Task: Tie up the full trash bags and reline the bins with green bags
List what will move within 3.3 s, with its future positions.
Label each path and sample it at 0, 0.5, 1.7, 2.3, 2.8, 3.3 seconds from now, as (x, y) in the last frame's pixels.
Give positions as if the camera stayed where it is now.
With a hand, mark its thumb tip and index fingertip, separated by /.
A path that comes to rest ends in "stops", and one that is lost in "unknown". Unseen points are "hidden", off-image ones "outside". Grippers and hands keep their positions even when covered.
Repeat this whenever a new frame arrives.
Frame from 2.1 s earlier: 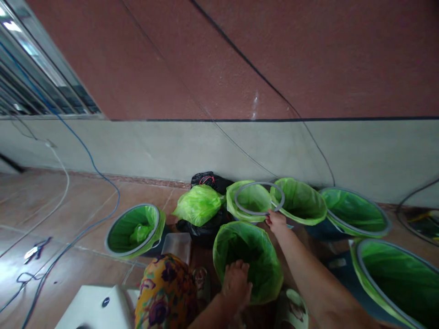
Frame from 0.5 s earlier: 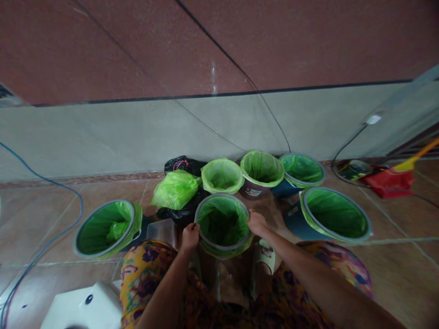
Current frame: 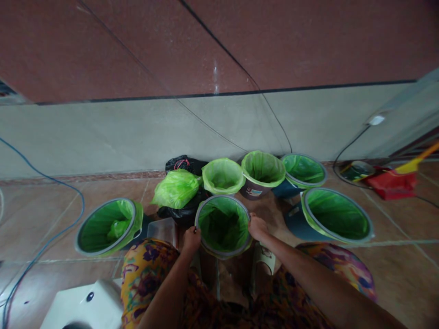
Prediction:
left hand: (199, 230)/(201, 235) (202, 226)/(204, 231) (199, 233)/(200, 236) (200, 236)/(200, 238) (202, 236)/(202, 240) (208, 239)/(206, 240)
right hand: (250, 222)/(250, 219) (252, 216)/(252, 214) (249, 223)/(247, 220) (230, 210)/(221, 197) (225, 231)/(222, 224) (224, 246)/(229, 249)

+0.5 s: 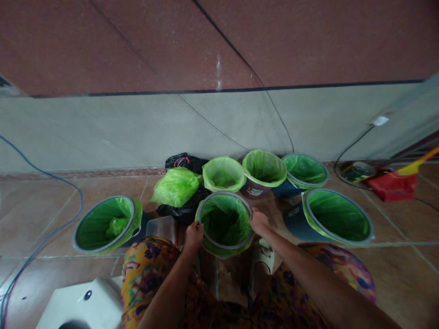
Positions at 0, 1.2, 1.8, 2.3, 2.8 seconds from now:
left hand: (201, 225)/(203, 230) (199, 232)/(199, 235) (200, 236)/(200, 237) (202, 235)/(202, 239) (207, 238)/(206, 239)
right hand: (252, 216)/(252, 214) (249, 222)/(247, 220) (230, 210)/(222, 196) (225, 230)/(222, 224) (223, 245)/(228, 248)

